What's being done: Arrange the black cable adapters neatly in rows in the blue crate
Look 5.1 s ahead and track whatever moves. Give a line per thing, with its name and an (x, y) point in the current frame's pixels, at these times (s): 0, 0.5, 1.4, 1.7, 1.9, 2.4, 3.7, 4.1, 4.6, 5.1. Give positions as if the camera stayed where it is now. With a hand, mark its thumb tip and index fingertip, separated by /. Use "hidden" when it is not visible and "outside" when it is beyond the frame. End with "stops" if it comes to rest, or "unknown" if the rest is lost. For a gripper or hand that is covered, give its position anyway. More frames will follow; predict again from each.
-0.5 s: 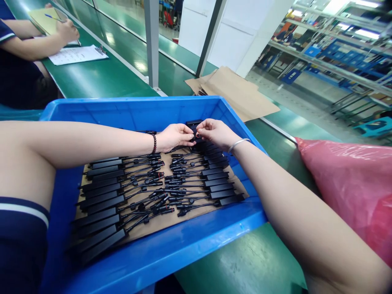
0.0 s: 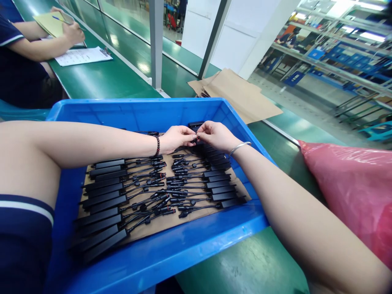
black cable adapter: hidden hidden hidden (197, 152) (198, 152) (202, 145) (198, 144) (200, 147) (199, 145) hidden
left hand: (198, 137)/(196, 136) (199, 142)/(199, 141) (190, 147)/(190, 149) (187, 163)/(188, 161) (187, 158)/(190, 161) (200, 143)/(198, 139) (197, 141)/(196, 141) (200, 146)/(199, 144) (196, 148)/(197, 146) unknown
right hand: (199, 135)/(199, 135) (201, 140)/(201, 142) (207, 145)/(205, 140) (206, 144)/(204, 142) (206, 145)/(204, 142) (204, 130)/(204, 135) (198, 139)/(199, 143) (199, 146)/(200, 147) (205, 146)/(203, 137) (207, 144)/(206, 137)

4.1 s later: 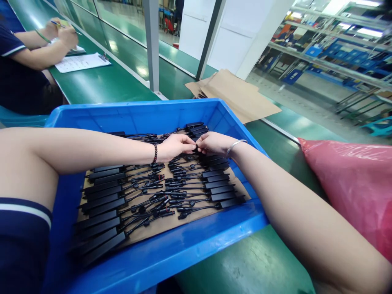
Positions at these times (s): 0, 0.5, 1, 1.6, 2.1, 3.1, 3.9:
right hand: (197, 147)/(198, 148) (202, 147)/(200, 138) (204, 145)/(203, 138) (200, 134)/(203, 139) (203, 140)/(198, 135) (199, 149)/(199, 150) (268, 121)/(265, 125)

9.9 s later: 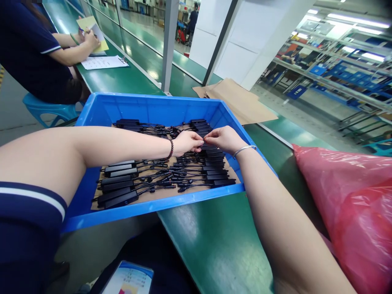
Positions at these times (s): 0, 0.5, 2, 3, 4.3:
black cable adapter: hidden hidden (197, 153) (205, 144) (205, 146)
left hand: (204, 143)/(202, 142) (204, 142)/(203, 143) (187, 157)/(191, 157) (204, 142)/(205, 139) (203, 148)/(205, 144)
right hand: (207, 140)/(205, 141) (207, 141)/(207, 143) (210, 144)/(212, 148) (207, 139)/(207, 140) (210, 141)/(210, 144)

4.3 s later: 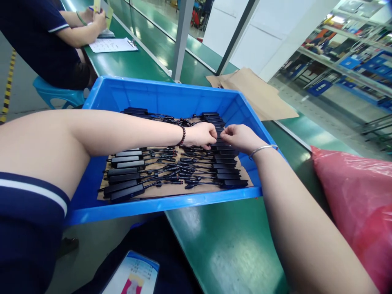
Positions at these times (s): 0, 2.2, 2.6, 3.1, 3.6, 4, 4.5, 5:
left hand: (215, 144)/(218, 140) (217, 146)/(220, 144) (217, 146)/(216, 143) (216, 145)/(215, 144) (218, 142)/(218, 140) (210, 147)/(214, 146) (183, 166)/(181, 162) (189, 166)/(189, 163)
right hand: (223, 137)/(222, 140) (223, 140)/(223, 146) (221, 144)/(219, 145) (220, 144)/(218, 146) (219, 145)/(218, 147) (221, 138)/(217, 136) (216, 127)/(215, 137) (220, 136)/(216, 136)

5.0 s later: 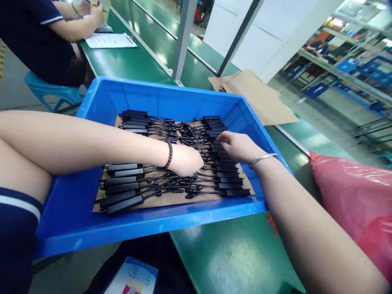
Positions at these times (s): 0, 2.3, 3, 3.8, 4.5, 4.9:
black cable adapter: (208, 166) (220, 155) (215, 155) (214, 159) (212, 152) hidden
left hand: (191, 174)/(190, 171) (217, 154)/(219, 152) (212, 154)/(212, 152) (213, 159)/(213, 157) (207, 158)/(211, 155) (189, 176)/(190, 177)

